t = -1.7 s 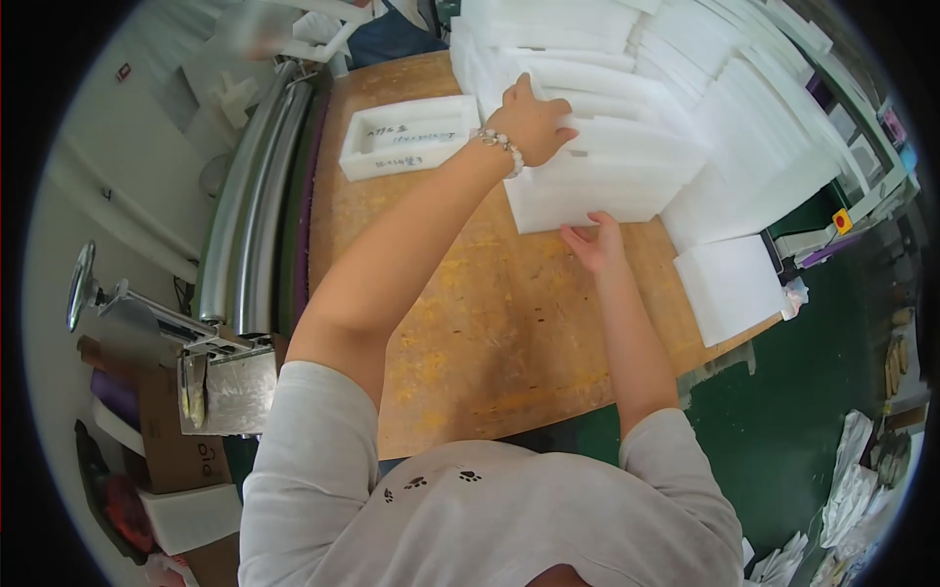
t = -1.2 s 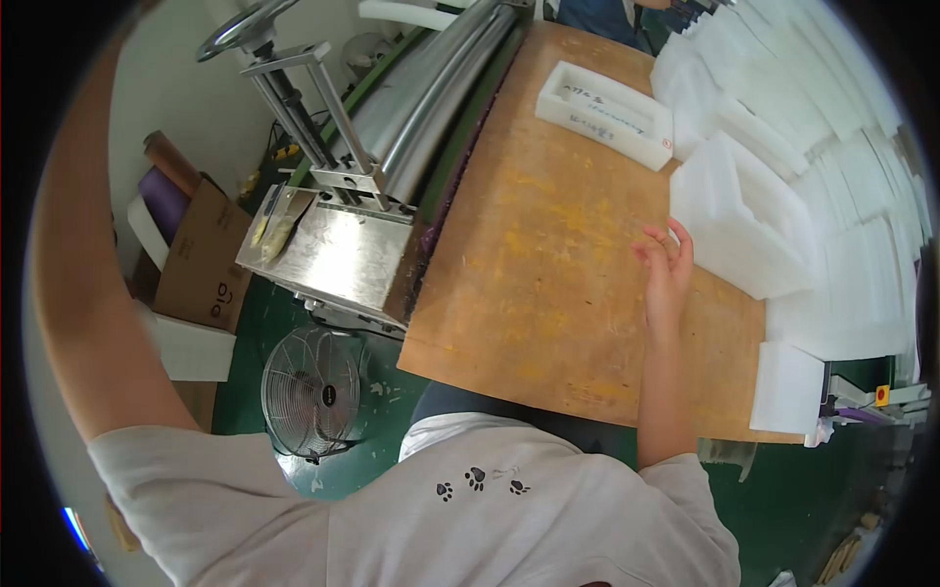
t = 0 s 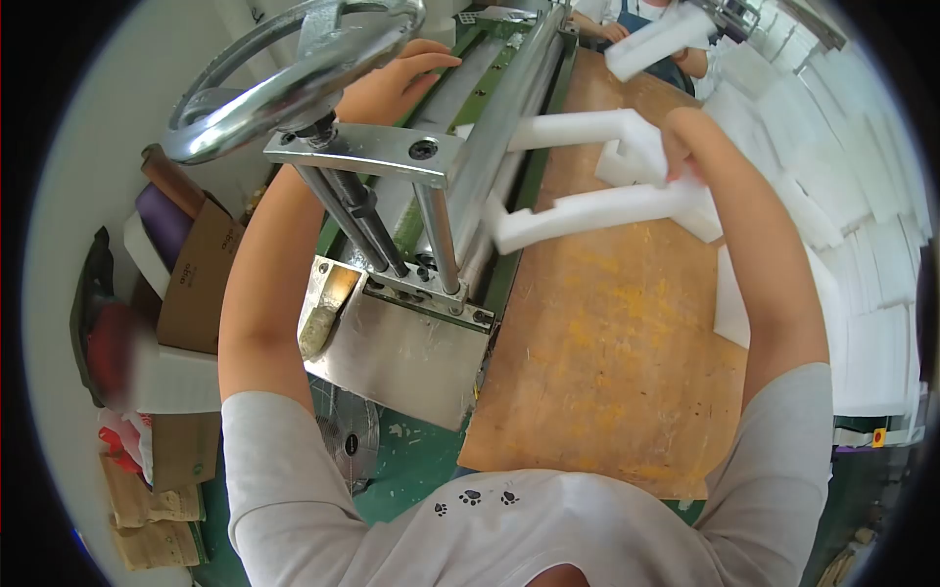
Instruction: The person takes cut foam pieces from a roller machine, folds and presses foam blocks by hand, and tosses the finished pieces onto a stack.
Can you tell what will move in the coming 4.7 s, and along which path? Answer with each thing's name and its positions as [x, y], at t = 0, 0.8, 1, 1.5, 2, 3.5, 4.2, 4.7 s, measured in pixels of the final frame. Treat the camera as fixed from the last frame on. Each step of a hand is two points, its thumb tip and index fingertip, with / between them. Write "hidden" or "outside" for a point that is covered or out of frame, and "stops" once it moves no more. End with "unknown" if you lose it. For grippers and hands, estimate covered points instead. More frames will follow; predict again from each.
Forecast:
white foam frame: [595, 176] [433, 100] [389, 87] [498, 142] [634, 208] [654, 460] stops
white foam sheet: [801, 456] [801, 456] [801, 456] [801, 456] [801, 456] [804, 466] [706, 401] [658, 396]

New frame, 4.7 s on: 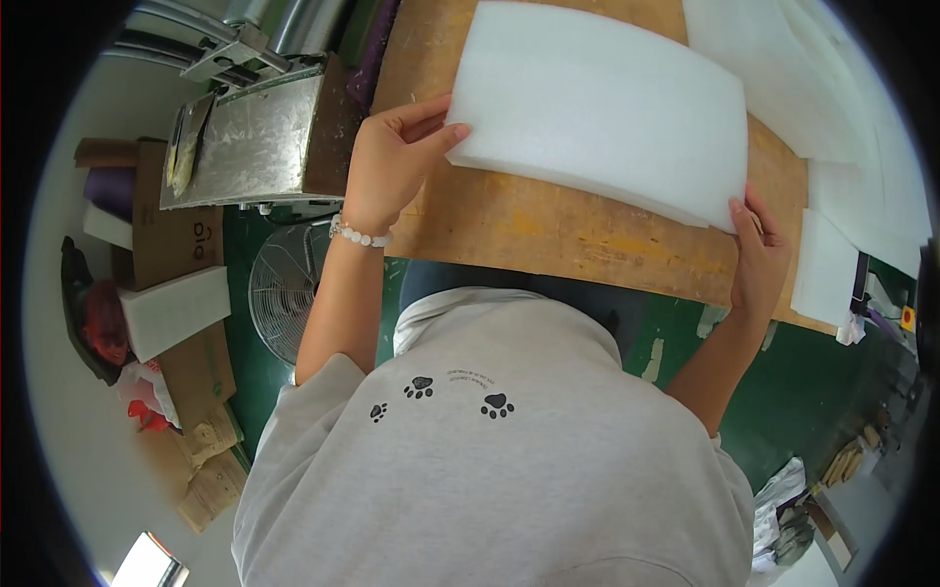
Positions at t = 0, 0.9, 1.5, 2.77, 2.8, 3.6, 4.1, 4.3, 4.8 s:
white foam frame: [587, 191] [622, 193] [635, 161] hidden hidden hidden hidden hidden hidden
white foam sheet: [599, 110] [632, 128] [617, 226] [607, 139] [608, 138] [615, 135] [573, 103] [521, 98] [517, 92]
left hand: [462, 133]/[453, 107] [462, 132]/[447, 105] [471, 224]/[455, 68] [546, 79]/[539, 27] [543, 76]/[535, 24] [574, 155]/[567, 88] [468, 173]/[444, 134] [477, 175]/[431, 127] [482, 165]/[444, 96]
right hand: [737, 204]/[740, 189] [714, 205]/[714, 188] [737, 287]/[783, 200] [659, 54]/[655, 40] [655, 53]/[651, 37] [653, 163]/[663, 112] [643, 181]/[659, 121] [419, 151]/[411, 80] outside

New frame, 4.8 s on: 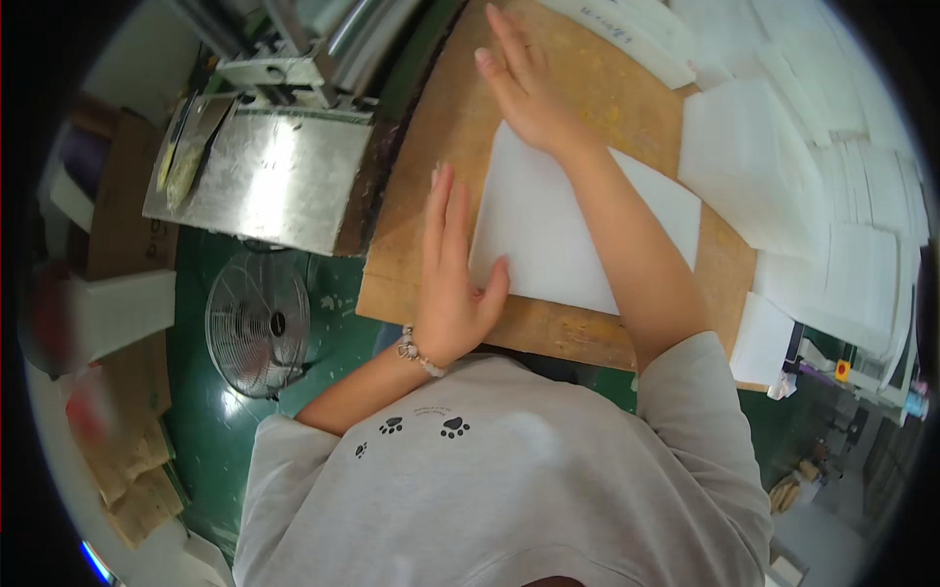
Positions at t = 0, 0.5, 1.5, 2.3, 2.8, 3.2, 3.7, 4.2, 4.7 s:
white foam sheet: [576, 223] [615, 237] [616, 251] [608, 236] [581, 224] [634, 227] [614, 239] [615, 235] [673, 329]
left hand: [509, 262]/[494, 193] [578, 266]/[580, 197] [594, 251]/[597, 195] [493, 318]/[520, 288] [527, 299]/[552, 276] [598, 300]/[622, 284] [543, 231]/[541, 164] [538, 258]/[525, 183] [567, 352]/[612, 175]
right hand: [474, 72]/[481, 25] [676, 168]/[676, 134] [625, 260]/[654, 221] [484, 233]/[499, 161] [479, 66]/[495, 26] [475, 92]/[483, 59] [669, 208]/[681, 173] [665, 295]/[698, 274] [709, 379]/[797, 303]

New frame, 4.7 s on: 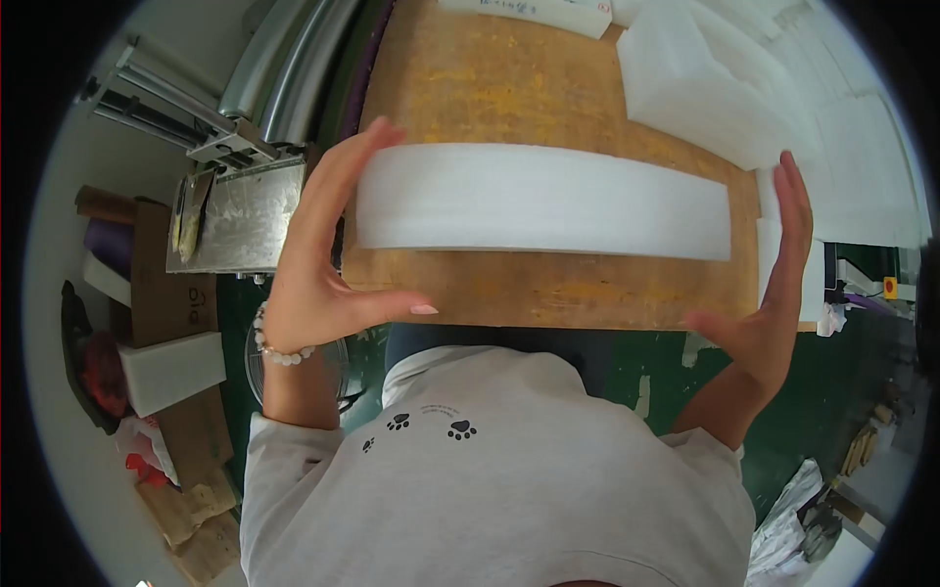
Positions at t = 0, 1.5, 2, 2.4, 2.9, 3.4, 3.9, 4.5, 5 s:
white foam frame: [546, 183] [546, 194] [636, 143] [612, 153] [558, 165] [585, 205] [629, 205] [597, 170] hidden
white foam sheet: [546, 232] [553, 241] [629, 223] [613, 224] [547, 233] [585, 248] [628, 243] [593, 241] [577, 203]
left hand: [438, 286]/[387, 118] [326, 213]/[345, 177] [590, 261]/[567, 34] [539, 269]/[504, 99] [514, 316]/[401, 35] [524, 269]/[505, 174] [512, 284]/[495, 182] [545, 283]/[510, 100] [441, 174]/[419, 140]
right hand: [663, 295]/[744, 165] [706, 250]/[688, 199] [634, 235]/[705, 83] [644, 239]/[750, 69] [585, 240]/[616, 95] [634, 265]/[650, 174] [691, 268]/[733, 178] [613, 239]/[657, 127] [607, 156]/[634, 82]

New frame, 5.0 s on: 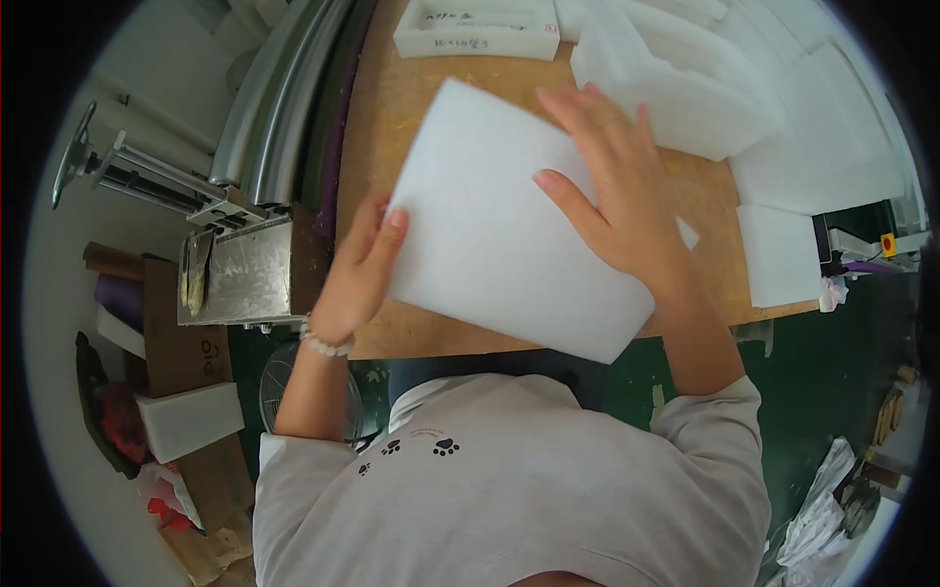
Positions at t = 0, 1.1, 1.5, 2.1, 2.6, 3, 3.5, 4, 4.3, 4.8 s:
white foam sheet: [521, 227] [742, 265] [855, 375] hidden hidden hidden hidden hidden hidden hidden
white foam frame: [686, 60] [686, 60] [686, 60] [686, 60] outside [101, 111] [254, 112] [379, 83] outside [225, 29]
left hand: [399, 221]/[382, 192] [529, 259]/[533, 204] [510, 226]/[508, 179] [407, 195]/[399, 147] [294, 49]/outside [83, 207]/[76, 191] [189, 205]/[184, 193] [183, 119]/[191, 91] [169, 106]/[173, 69] [165, 131]/[158, 113]
right hand: [539, 179]/[552, 103] [812, 371]/[807, 341] [855, 363]/[832, 368] [849, 139]/[856, 123] outside [319, 2]/outside [310, 75]/[322, 66] [409, 36]/[427, 32] outside unknown

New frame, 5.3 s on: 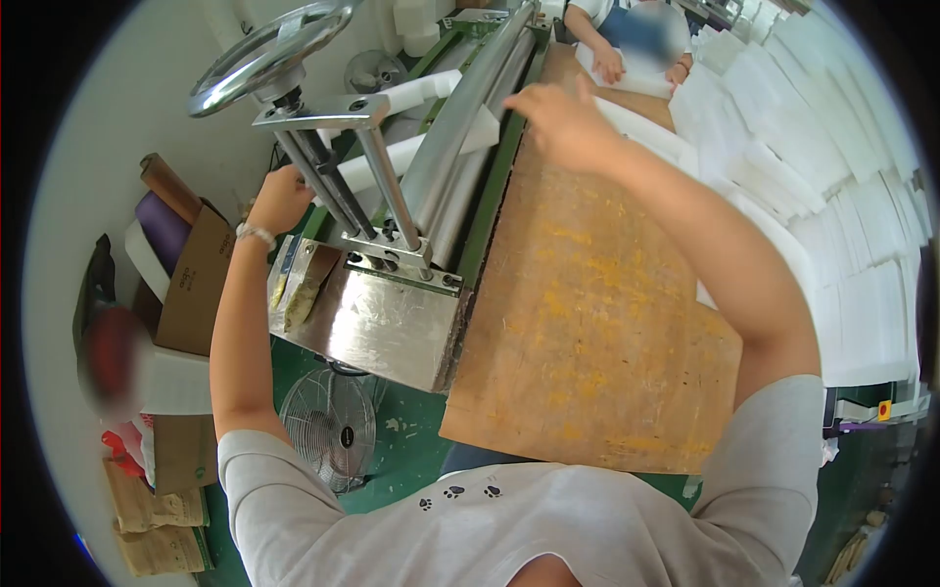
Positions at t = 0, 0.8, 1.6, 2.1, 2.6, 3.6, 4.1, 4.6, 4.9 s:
white foam frame: [399, 135] [572, 165] [625, 336] [625, 336] [625, 336] [613, 391] [625, 392] [642, 394] [626, 404]
white foam sheet: [801, 423] [801, 423] [795, 419] [822, 438] [652, 332] [650, 346] [644, 358] [645, 446] [639, 456]
left hand: [306, 190]/[310, 178] [316, 511]/[306, 495] [635, 477]/[653, 458] [671, 458]/[698, 417] [559, 346]/[545, 310] [575, 365]/[552, 331] [566, 396]/[546, 338] [590, 456]/[606, 371] [598, 456]/[618, 393]
right hand: [540, 127]/[513, 100] [668, 274]/[668, 253] [766, 450]/[789, 436] [835, 542]/[844, 533] [735, 382]/[741, 370] [710, 387]/[709, 378] [697, 418]/[714, 382] [710, 452]/[772, 387] [671, 461]/[709, 399]

